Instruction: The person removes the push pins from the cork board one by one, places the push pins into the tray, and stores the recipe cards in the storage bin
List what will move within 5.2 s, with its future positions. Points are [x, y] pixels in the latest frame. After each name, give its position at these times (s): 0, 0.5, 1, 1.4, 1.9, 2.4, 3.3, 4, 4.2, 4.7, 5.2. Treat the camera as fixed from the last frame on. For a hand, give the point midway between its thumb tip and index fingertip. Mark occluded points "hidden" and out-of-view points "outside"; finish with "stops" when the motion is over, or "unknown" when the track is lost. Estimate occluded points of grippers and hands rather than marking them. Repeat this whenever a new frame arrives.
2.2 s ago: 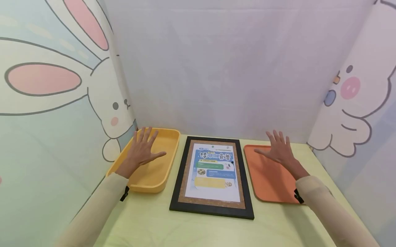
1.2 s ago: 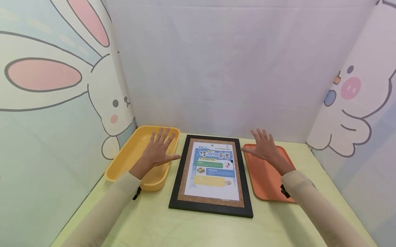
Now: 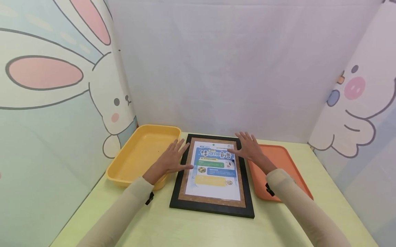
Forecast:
left hand: [190, 156] [195, 158] [199, 161] [200, 163] [198, 164] unknown
right hand: [234, 143] [229, 144] [227, 145] [223, 146] [219, 146] [217, 146] [216, 148] [215, 146] stops

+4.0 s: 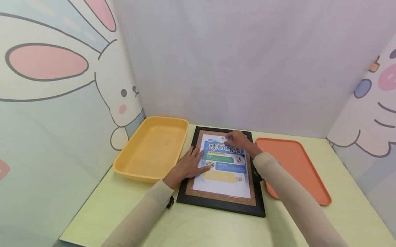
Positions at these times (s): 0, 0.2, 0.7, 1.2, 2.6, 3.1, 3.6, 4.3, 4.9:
small silver push pin: [223, 138] [223, 138] [223, 138] [223, 139] [223, 138] [223, 139] [223, 139] [227, 138] [237, 136]
right hand: [225, 141] [225, 140] [224, 140] [223, 139] [223, 140] [224, 140] [224, 141] [228, 140] [238, 138]

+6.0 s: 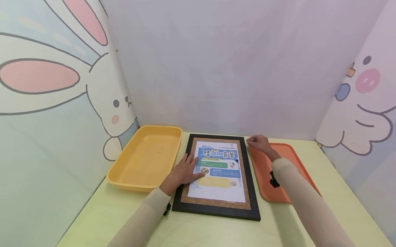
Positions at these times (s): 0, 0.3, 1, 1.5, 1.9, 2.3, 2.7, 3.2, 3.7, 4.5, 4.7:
right hand: [249, 143] [253, 144] [254, 147] [254, 148] [254, 147] [254, 147] [254, 146] [252, 145] [248, 144] [239, 146] [238, 147]

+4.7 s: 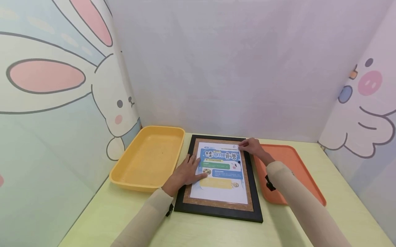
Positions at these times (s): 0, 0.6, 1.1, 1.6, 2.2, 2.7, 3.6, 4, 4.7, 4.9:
small white push pin: [235, 147] [235, 147] [234, 146] [234, 146] [234, 146] [234, 147] [240, 146] [247, 144] [252, 146] [252, 147]
right hand: [240, 148] [237, 148] [236, 148] [235, 148] [235, 149] [235, 149] [242, 147] [250, 146] [255, 148] [256, 149]

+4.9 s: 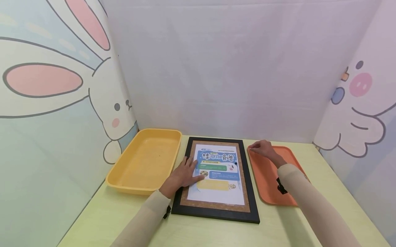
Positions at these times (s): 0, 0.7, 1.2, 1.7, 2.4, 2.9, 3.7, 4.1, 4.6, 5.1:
right hand: [253, 151] [253, 153] [254, 153] [254, 153] [254, 153] [253, 154] [246, 158] [242, 161] [239, 163] [238, 165]

